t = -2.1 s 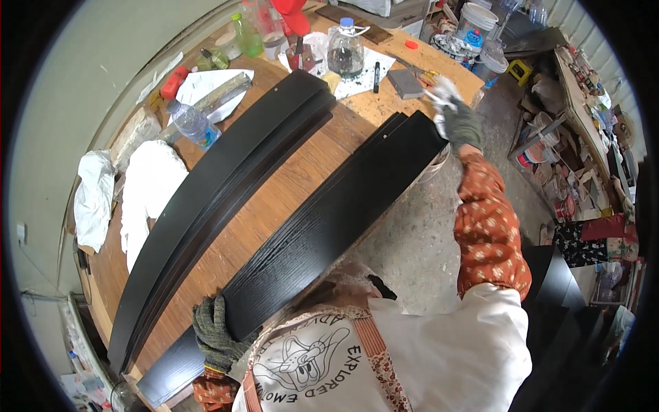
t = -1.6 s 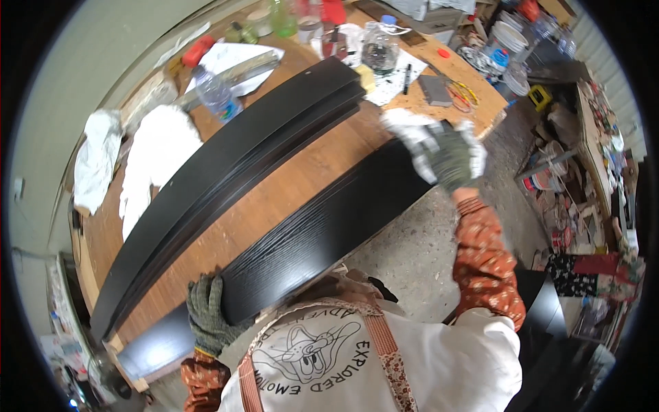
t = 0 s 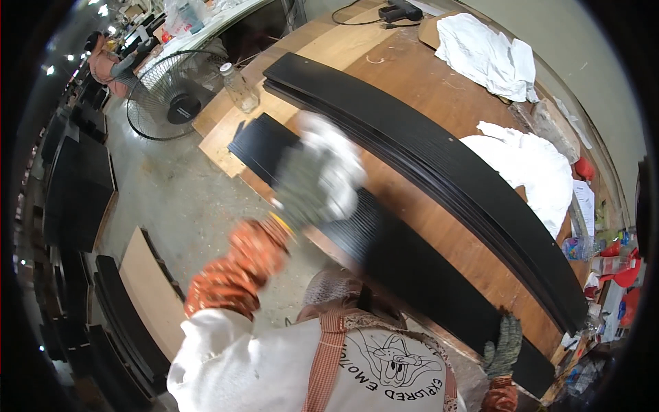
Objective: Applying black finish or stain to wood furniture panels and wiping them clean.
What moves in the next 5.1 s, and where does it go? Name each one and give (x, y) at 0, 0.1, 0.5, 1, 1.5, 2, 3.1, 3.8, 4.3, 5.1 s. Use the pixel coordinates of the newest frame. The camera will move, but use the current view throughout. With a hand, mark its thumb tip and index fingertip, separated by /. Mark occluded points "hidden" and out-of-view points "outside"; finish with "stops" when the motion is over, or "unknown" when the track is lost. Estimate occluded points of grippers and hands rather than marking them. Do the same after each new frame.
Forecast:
crumpled white wiping rag: (332, 167) (372, 226) (298, 162) (371, 191) (477, 299) (501, 333) (500, 319) (501, 315) (522, 342) (511, 326)
pale yellow sanding pad: (574, 322) (574, 322) (574, 322) (574, 322) (574, 322) (570, 316) (559, 368) (548, 374) (531, 395) (535, 390)
left hand: (321, 183)/(325, 163) (324, 204)/(344, 191) (294, 176)/(295, 157) (336, 200)/(342, 181) (458, 317)/(476, 299) (493, 339)/(506, 328) (467, 343)/(509, 314) (485, 333)/(507, 305) (503, 355)/(527, 340) (502, 338)/(510, 322)
right hand: (487, 343)/(506, 319) (489, 342)/(507, 318) (492, 341)/(509, 318) (470, 314)/(490, 295) (557, 349)/(562, 344) (565, 320)/(576, 309) (557, 370)/(564, 362) (547, 377)/(556, 370) (527, 394)/(538, 397) (527, 395)/(538, 389)

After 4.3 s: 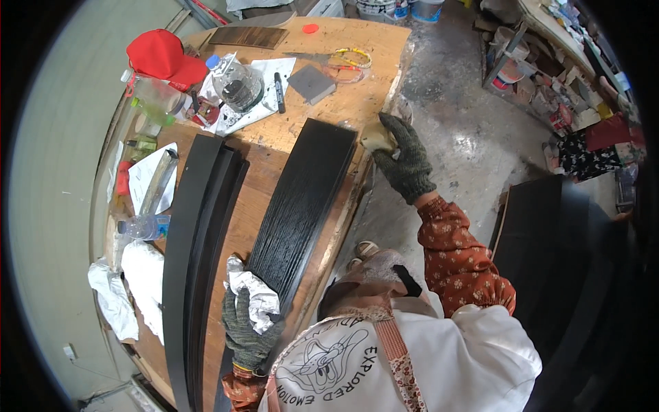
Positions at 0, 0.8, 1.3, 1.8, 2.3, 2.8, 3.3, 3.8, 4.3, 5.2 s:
crumpled white wiping rag: (253, 291) (245, 310) (332, 393) (392, 390) (431, 362) (387, 385) (282, 410) (239, 409) outside (207, 392)
pale yellow sanding pad: (378, 139) (346, 167) (334, 179) (251, 307) (221, 365) (217, 395) (208, 393) (190, 381) (200, 401) (206, 381)
left hand: (273, 317)/(243, 295) (255, 325)/(238, 321) (334, 398)/(329, 400) (382, 401)/(379, 395) (428, 376)/(429, 372) (387, 397)/(388, 392) outside outside/(239, 410) outside (204, 397)/(199, 389)
right hand: (376, 151)/(380, 115) (361, 183)/(338, 172) (361, 170)/(346, 182) (258, 287)/(256, 307) (222, 354)/(221, 371) (216, 392)/(217, 402) (207, 390)/(202, 395) (196, 379)/(187, 376) (211, 396)/(200, 397) (217, 380)/(208, 378)

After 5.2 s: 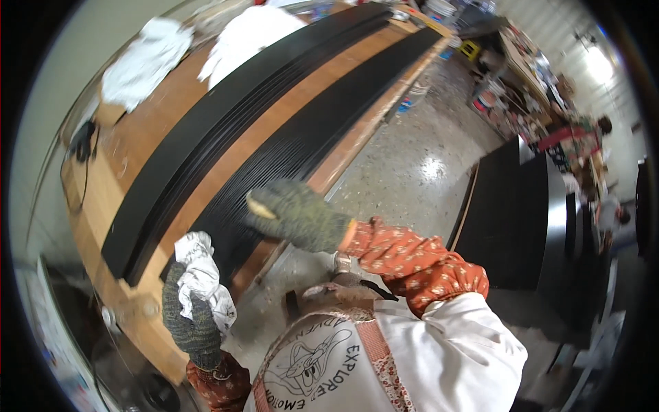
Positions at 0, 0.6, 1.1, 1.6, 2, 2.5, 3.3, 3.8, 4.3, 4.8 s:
crumpled white wiping rag: (202, 276) (281, 134) (288, 187) (295, 177) (360, 108) (427, 47) (427, 46) (420, 37) (447, 40) (445, 22)
pale yellow sanding pad: (258, 207) (401, 140) (354, 159) (358, 125) (434, 76) (456, 70) (441, 39) (400, 16) (411, 12) (412, 12)
left hand: (189, 291)/(178, 269) (292, 169)/(278, 118) (293, 185)/(280, 159) (304, 180)/(286, 156) (372, 123)/(361, 99) (440, 63)/(436, 48) (437, 57)/(430, 41) (422, 31)/(412, 26) (448, 38)/(436, 31) (448, 24)/(432, 18)
right hand: (276, 220)/(258, 208) (414, 150)/(416, 131) (375, 176)/(367, 153) (384, 136)/(375, 117) (443, 82)/(442, 63) (465, 74)/(468, 59) (450, 41)/(451, 27) (410, 13)/(406, 7) (424, 12)/(417, 2) (444, 23)/(438, 13)

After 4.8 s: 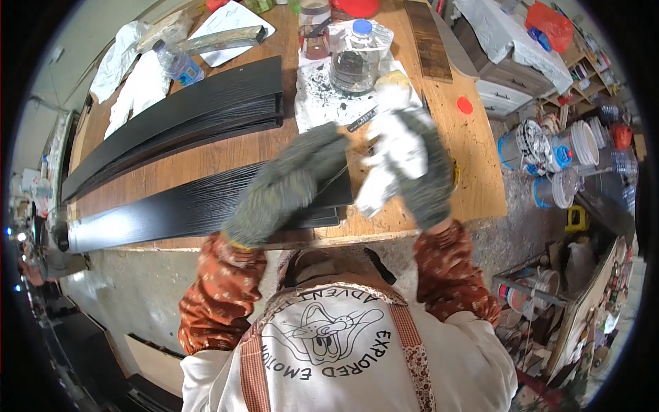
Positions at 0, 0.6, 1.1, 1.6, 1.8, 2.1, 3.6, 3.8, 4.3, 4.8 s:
crumpled white wiping rag: (393, 152) (336, 136) (385, 192) (357, 193) (350, 182) (353, 180) (231, 210) (317, 189) (346, 195) (419, 216)
left hand: (294, 179)/(318, 134) (283, 226)/(276, 159) (284, 227)/(276, 160) (285, 226)/(278, 161) (285, 225)/(279, 158) (286, 226)/(279, 159) (213, 232)/(206, 192) (210, 239)/(203, 191) (213, 236)/(208, 187) (213, 234)/(209, 185)
right hand: (377, 155)/(390, 115) (330, 124)/(338, 101) (377, 195)/(381, 170) (348, 192)/(351, 161) (348, 184)/(351, 154) (346, 178)/(355, 157) (207, 225)/(214, 200) (299, 194)/(315, 182) (319, 198)/(347, 190) (425, 218)/(428, 218)

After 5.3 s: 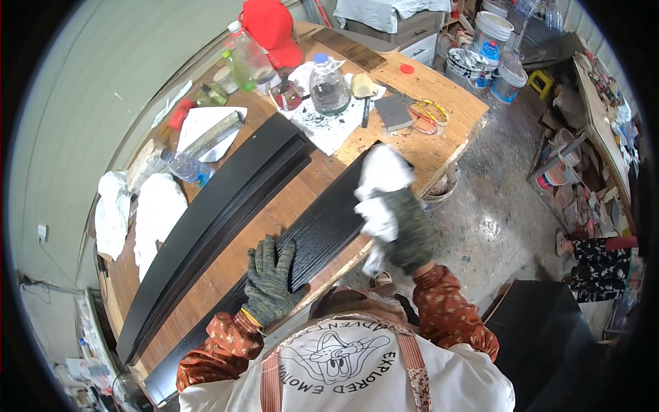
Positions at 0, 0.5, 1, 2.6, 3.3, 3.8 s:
crumpled white wiping rag: (379, 196) (440, 173) (340, 192) (262, 208) (442, 228) (446, 231)
clear plastic bottle with blue label: (187, 168) (187, 168) (197, 164) (203, 182) (184, 173) (180, 178)
left hand: (305, 290)/(286, 243) (251, 255)/(240, 228) (204, 158)/(197, 153) (216, 182)/(219, 157) (189, 172)/(185, 162) (313, 285)/(301, 234)
right hand: (366, 231)/(376, 194) (453, 145)/(446, 140) (340, 187)/(348, 181) (231, 204)/(237, 195) (476, 241)/(470, 222) (465, 232)/(466, 215)

